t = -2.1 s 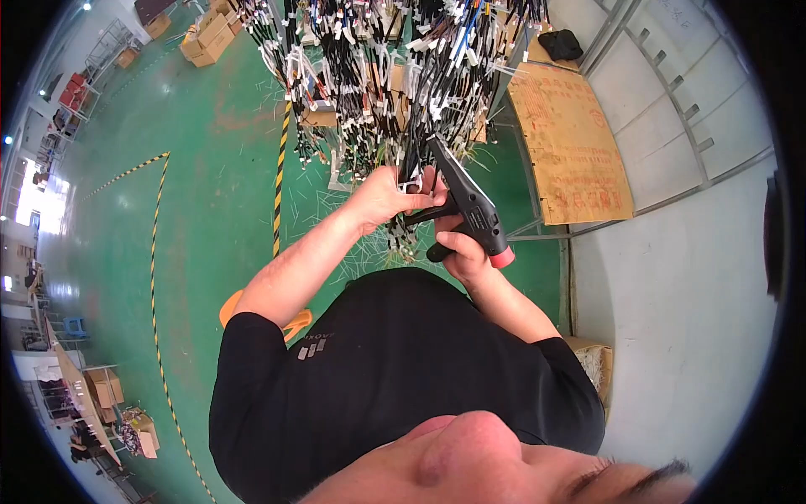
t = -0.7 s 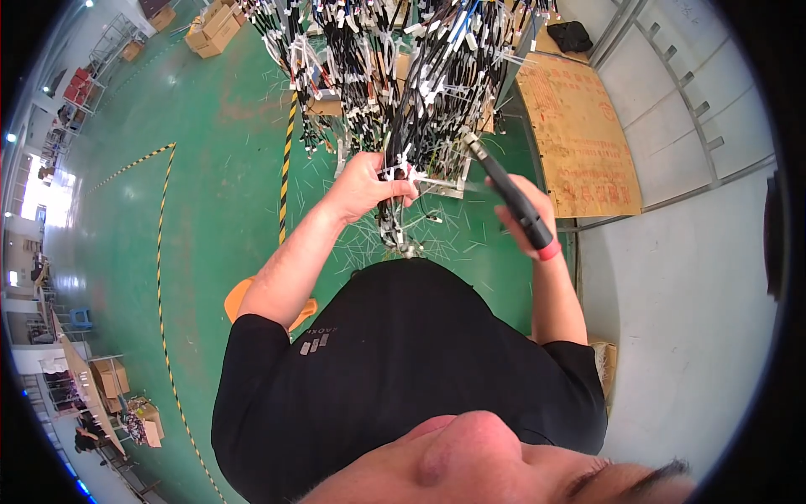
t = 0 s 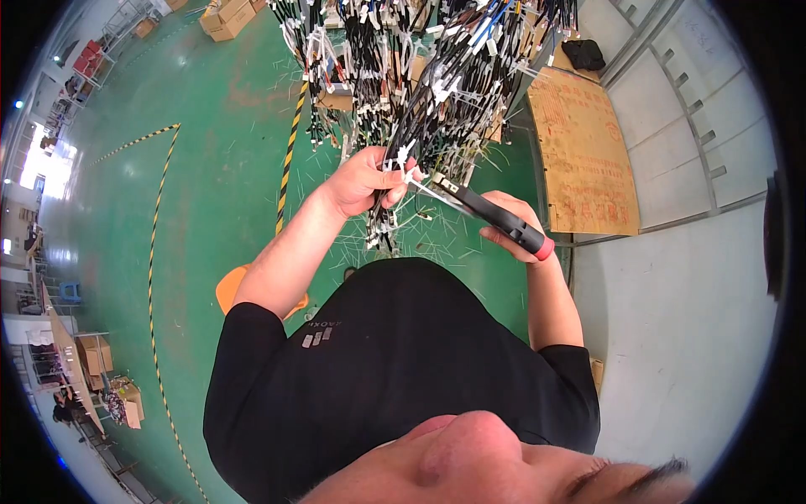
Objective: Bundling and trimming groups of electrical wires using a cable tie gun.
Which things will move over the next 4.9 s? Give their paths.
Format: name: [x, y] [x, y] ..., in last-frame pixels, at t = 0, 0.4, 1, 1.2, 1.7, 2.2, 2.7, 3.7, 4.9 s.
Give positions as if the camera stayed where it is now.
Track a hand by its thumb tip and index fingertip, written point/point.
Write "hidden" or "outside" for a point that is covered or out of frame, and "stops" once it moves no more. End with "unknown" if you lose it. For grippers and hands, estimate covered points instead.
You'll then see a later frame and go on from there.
black cable tie gun with red end cap: [497, 218] [493, 222] [491, 227] [487, 236] [480, 226] [440, 171] [421, 167] [430, 297] [544, 225]
bundle of black wires with white ties and yellow-green leads: [398, 157] [399, 158] [403, 164] [405, 162] [406, 153] [412, 170] [386, 196] [337, 203] [403, 244]
left hand: [400, 171]/[410, 167] [402, 174]/[413, 172] [418, 183]/[437, 174] [414, 180]/[429, 172] [395, 153]/[417, 156] [356, 195]/[358, 179] [395, 224]/[393, 222] [329, 240]/[337, 231] [394, 276]/[387, 263]
right hand: [481, 234]/[473, 211] [477, 236]/[467, 212] [472, 241]/[475, 229] [474, 234]/[478, 225] [459, 243]/[449, 218] [428, 213]/[407, 178] [416, 219]/[391, 174] [417, 285]/[413, 266] [508, 259]/[506, 218]

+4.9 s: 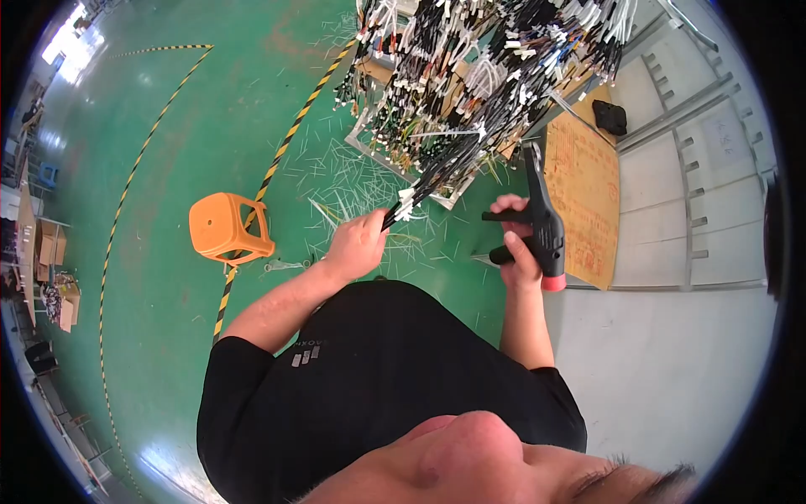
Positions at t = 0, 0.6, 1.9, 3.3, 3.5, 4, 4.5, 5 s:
black cable tie gun with red end cap: [543, 217] [538, 186] [427, 242] [544, 212] [540, 212] [504, 223] [473, 238] [462, 175]
bundle of black wires with white ties and yellow-green leads: [405, 202] [409, 203] [458, 183] [419, 162] [421, 160] [408, 155] [401, 145] [388, 200]
left hand: [387, 229]/[385, 215] [399, 232]/[397, 222] [449, 209]/[456, 211] [431, 206]/[428, 211] [430, 208]/[427, 213] [414, 215]/[419, 192] [418, 197]/[415, 181] [385, 237]/[386, 193]
right hand: [504, 236]/[511, 202] [510, 213]/[506, 156] [407, 273]/[404, 235] [534, 234]/[521, 199] [519, 230]/[516, 213] [505, 215]/[511, 196] [460, 231]/[469, 207] [438, 224]/[427, 179]

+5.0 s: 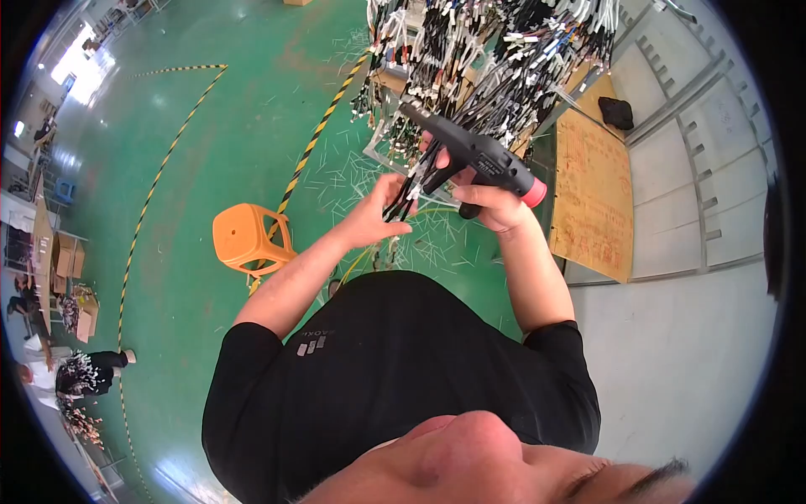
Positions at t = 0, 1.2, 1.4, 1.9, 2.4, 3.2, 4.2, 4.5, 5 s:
black cable tie gun with red end cap: [479, 154] [452, 242] [446, 251] [454, 243] [457, 233] [452, 221] [455, 229] [452, 225] [425, 242]
bundle of black wires with white ties and yellow-green leads: [413, 186] [399, 163] [402, 163] [403, 164] [385, 149] [384, 147] [388, 152] [376, 156] [391, 160]
left hand: [410, 225]/[409, 185] [380, 182]/[368, 195] [383, 191]/[368, 189] [383, 199]/[369, 193] [363, 170]/[358, 187] [358, 161]/[355, 185] [372, 181]/[369, 182] [368, 184]/[360, 180] [389, 209]/[377, 179]
right hand: [460, 199]/[448, 160] [442, 241]/[436, 217] [439, 252]/[431, 226] [431, 251]/[433, 237] [443, 233]/[446, 210] [428, 230]/[425, 208] [452, 226]/[454, 203] [445, 223]/[448, 201] [427, 237]/[425, 218]

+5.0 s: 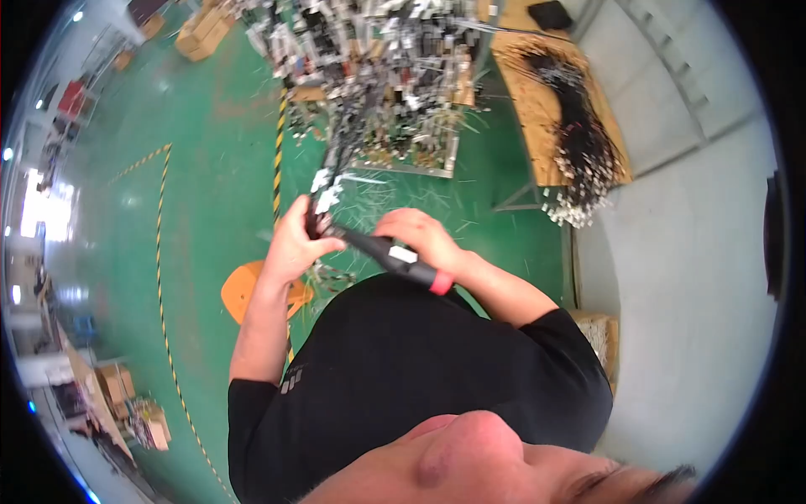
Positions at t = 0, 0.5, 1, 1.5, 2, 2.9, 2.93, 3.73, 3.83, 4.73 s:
black cable tie gun with red end cap: [393, 256] [433, 206] [414, 187] [407, 182] [403, 180] [399, 194] [399, 193] [402, 209] [408, 209] [389, 210]
bundle of black wires with white ties and yellow-green leads: [325, 192] [330, 186] [319, 185] [312, 184] [304, 185] [293, 186] [293, 185] [307, 195] [309, 197] [292, 194]
left hand: [346, 240]/[321, 216] [322, 207]/[327, 214] [306, 202]/[321, 210] [305, 205]/[301, 168] [299, 202]/[302, 168] [278, 203]/[293, 173] [278, 203]/[293, 173] [297, 210]/[297, 168] [298, 212]/[302, 170] [282, 218]/[300, 184]
right hand: [394, 250]/[383, 233] [418, 219]/[411, 198] [397, 212]/[385, 192] [391, 206]/[377, 182] [384, 208]/[369, 185] [378, 214]/[366, 188] [379, 215]/[366, 191] [375, 229]/[368, 210] [381, 231]/[383, 217] [371, 231]/[353, 200]

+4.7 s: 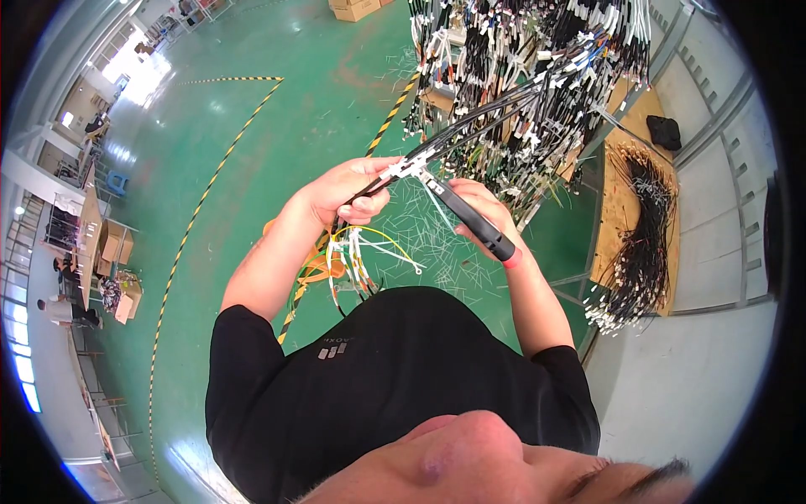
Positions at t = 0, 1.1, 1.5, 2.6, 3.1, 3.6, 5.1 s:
black cable tie gun with red end cap: [475, 222] [455, 192] [434, 160] [398, 257] [391, 273] [399, 314] [405, 271]
bundle of black wires with white ties and yellow-green leads: [407, 165] [410, 193] [388, 178] [365, 198] [363, 215] [366, 224] [343, 185]
left hand: [389, 180]/[416, 162] [366, 210]/[372, 181] [355, 260]/[347, 216] [345, 235]/[349, 233] [354, 252]/[358, 248] [351, 272]/[355, 257] [326, 215]/[329, 220]
right hand: [452, 232]/[450, 199] [428, 218]/[420, 191] [417, 193]/[407, 168] [373, 278]/[375, 251] [373, 289]/[364, 264] [395, 311]/[383, 292] [382, 276]/[377, 256]

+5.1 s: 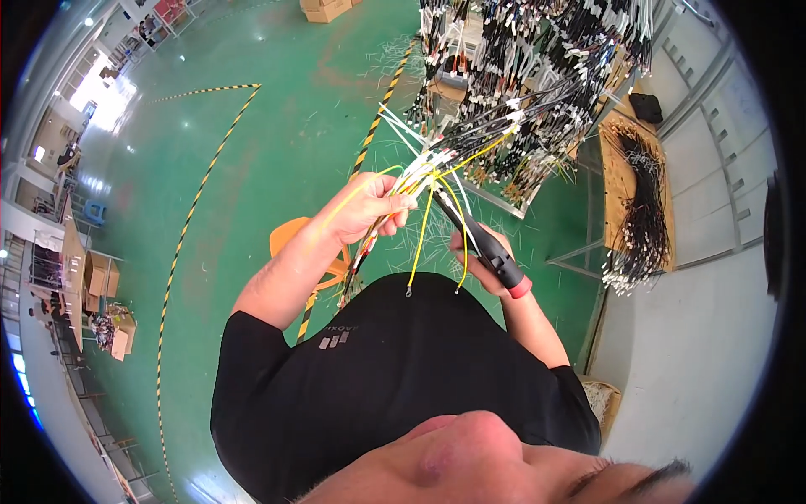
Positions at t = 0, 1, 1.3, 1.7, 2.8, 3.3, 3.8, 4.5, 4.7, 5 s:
black cable tie gun with red end cap: [486, 248] [520, 219] [503, 230] [496, 242] [471, 249] [522, 240] [544, 256] [546, 239] [532, 249] [523, 253]
bundle of black wires with white ties and yellow-green leads: [426, 165] [425, 151] [433, 155] [435, 160] [441, 168] [457, 194] [483, 215] [467, 172] [466, 173] [469, 178]
left hand: [411, 198]/[409, 204] [403, 174]/[409, 176] [411, 178]/[411, 184] [412, 183]/[413, 190] [446, 204]/[438, 189] [428, 195]/[464, 218] [480, 218]/[502, 215] [448, 184]/[455, 168] [451, 181]/[457, 166] [460, 190]/[462, 175]
right hand: [461, 258]/[456, 238] [492, 238]/[496, 210] [478, 241]/[477, 211] [479, 237]/[489, 226] [479, 237]/[476, 218] [510, 246]/[517, 225] [522, 259]/[530, 241] [522, 253]/[525, 228] [508, 263]/[509, 237] [497, 268]/[499, 244]

